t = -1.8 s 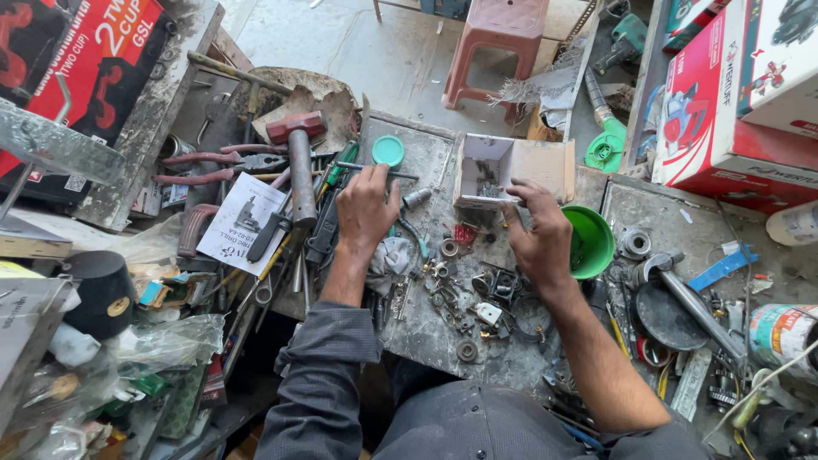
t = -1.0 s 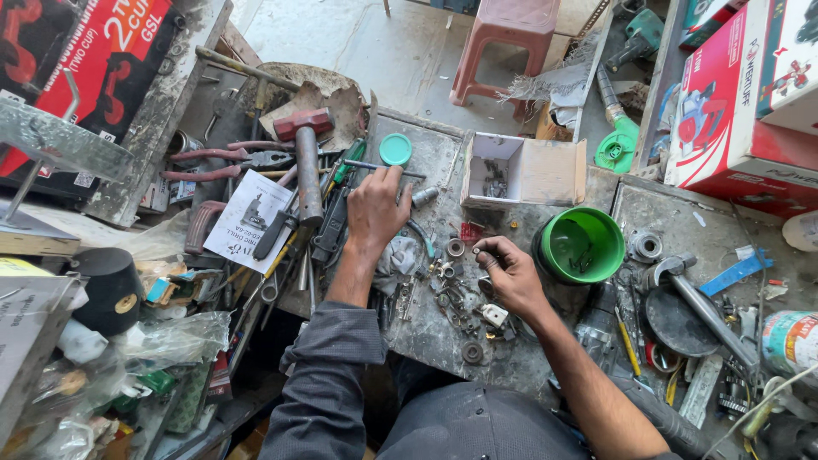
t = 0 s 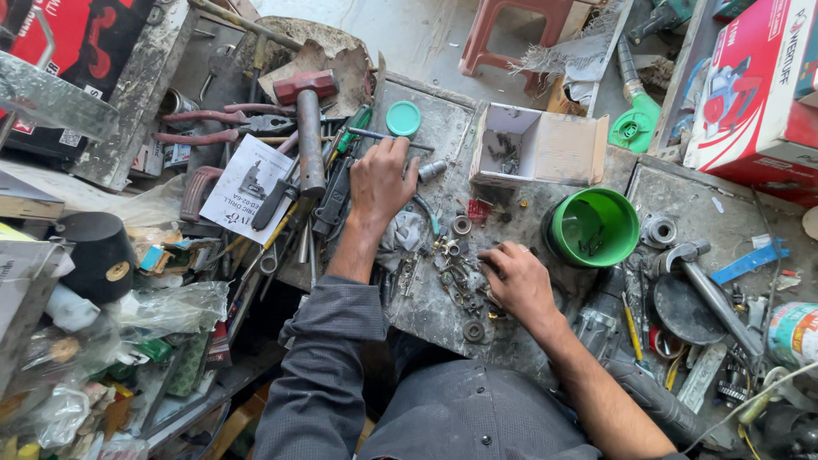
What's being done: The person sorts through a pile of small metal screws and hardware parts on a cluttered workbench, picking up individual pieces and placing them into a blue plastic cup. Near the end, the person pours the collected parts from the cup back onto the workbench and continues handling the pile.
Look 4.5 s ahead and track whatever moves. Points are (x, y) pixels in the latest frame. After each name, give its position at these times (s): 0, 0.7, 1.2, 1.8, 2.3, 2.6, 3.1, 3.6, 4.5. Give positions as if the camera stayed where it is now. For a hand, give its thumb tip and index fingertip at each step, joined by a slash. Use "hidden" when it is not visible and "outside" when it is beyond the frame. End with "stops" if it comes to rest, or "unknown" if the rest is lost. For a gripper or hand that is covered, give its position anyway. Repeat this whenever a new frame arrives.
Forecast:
left hand: (416, 160)/(403, 152) (416, 160)/(403, 150) (416, 160)/(404, 149) (416, 160)/(404, 150) (416, 159)/(403, 152) (417, 160)/(403, 152) (417, 160)/(403, 152) (417, 161)/(403, 153) (431, 180)/(422, 161)
right hand: (481, 266)/(481, 256) (473, 275)/(464, 258) (478, 267)/(478, 255) (484, 233)/(488, 227) (466, 267)/(472, 258) (534, 188)/(540, 184) (483, 258)/(486, 246) (468, 302)/(469, 292) (525, 236)/(531, 229)

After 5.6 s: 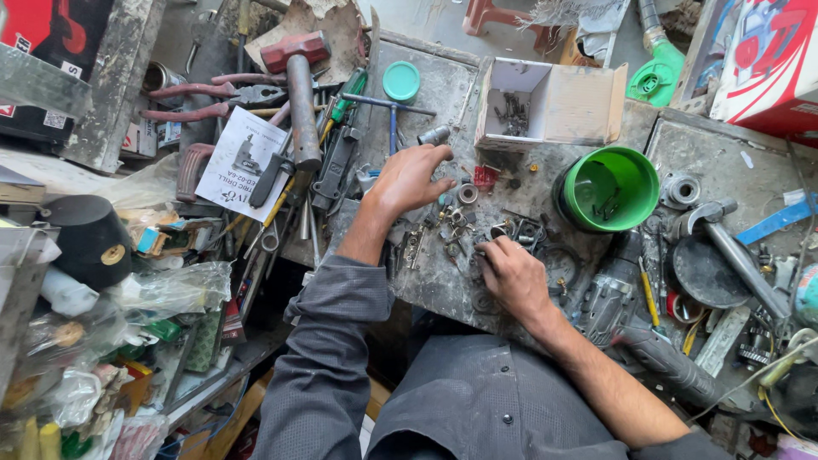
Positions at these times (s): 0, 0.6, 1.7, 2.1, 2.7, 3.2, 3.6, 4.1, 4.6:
small metal bushing: hidden hidden (532, 247) (531, 250) (529, 255) (539, 261) (540, 274) hidden hidden
right hand: (480, 263)/(480, 248) (452, 263)/(465, 245) (540, 254)/(534, 236) (479, 249)/(489, 240) (532, 246)/(520, 254) (551, 260)/(533, 253) (541, 269)/(533, 258) (489, 274)/(481, 260) (476, 271)/(461, 250)

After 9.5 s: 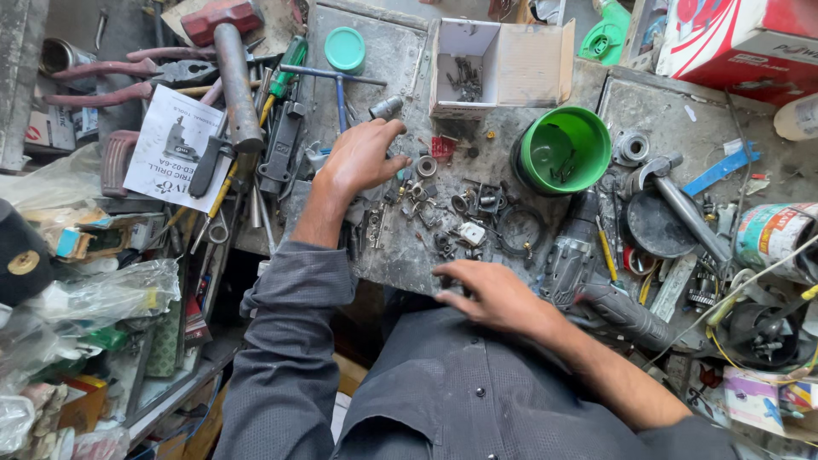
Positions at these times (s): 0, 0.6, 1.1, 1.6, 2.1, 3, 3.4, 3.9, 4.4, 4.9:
dark steel ball bearing: (447, 281) (453, 272) (463, 256) (477, 235) (468, 236) (459, 207) (454, 193) (474, 225) (603, 248) (626, 259)
shiny steel bearing ring: (426, 166) (426, 166) (426, 166) (426, 166) (426, 166) (425, 165) (452, 184) (474, 218) (596, 240) (622, 252)
left hand: (406, 162)/(399, 131) (409, 163)/(400, 131) (408, 163)/(401, 131) (409, 163)/(399, 133) (409, 163)/(399, 132) (409, 163)/(399, 132) (420, 169)/(414, 138) (412, 168)/(405, 136) stops
right hand: (440, 298)/(436, 272) (448, 286)/(460, 268) (472, 263)/(464, 254) (485, 239)/(475, 232) (475, 247)/(468, 231) (415, 176)/(439, 161) (460, 191)/(445, 185) (492, 221)/(461, 219) (586, 249)/(601, 238) (640, 248)/(615, 244)

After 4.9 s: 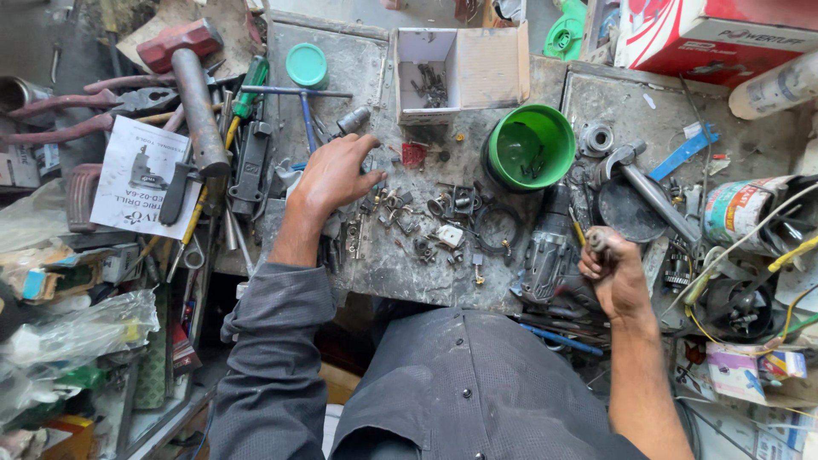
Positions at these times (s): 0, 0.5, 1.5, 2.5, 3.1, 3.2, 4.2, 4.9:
dark steel ball bearing: (601, 248) (510, 259) hidden hidden hidden hidden hidden hidden
shiny steel bearing ring: (596, 241) (513, 254) hidden hidden hidden hidden hidden hidden
small white plastic switch: hidden hidden (462, 246) (380, 269) stops
right hand: (612, 236)/(589, 234) (509, 266)/(499, 254) (449, 254)/(460, 231) (442, 255)/(450, 246) (464, 233)/(460, 242) (470, 231)/(465, 241) (480, 185)/(479, 181) (453, 246)/(463, 241)

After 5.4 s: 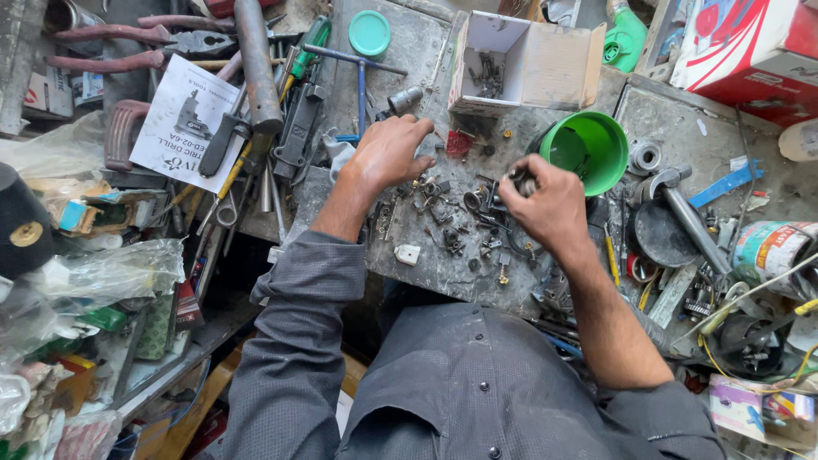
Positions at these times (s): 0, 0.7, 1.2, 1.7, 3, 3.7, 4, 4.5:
right hand: (504, 179)/(514, 172) (496, 229)/(498, 219) (483, 232)/(487, 225) (467, 240)/(463, 224) (476, 244)/(480, 234) (506, 100)/(518, 81) (485, 209)/(489, 200) (525, 195)/(529, 188)

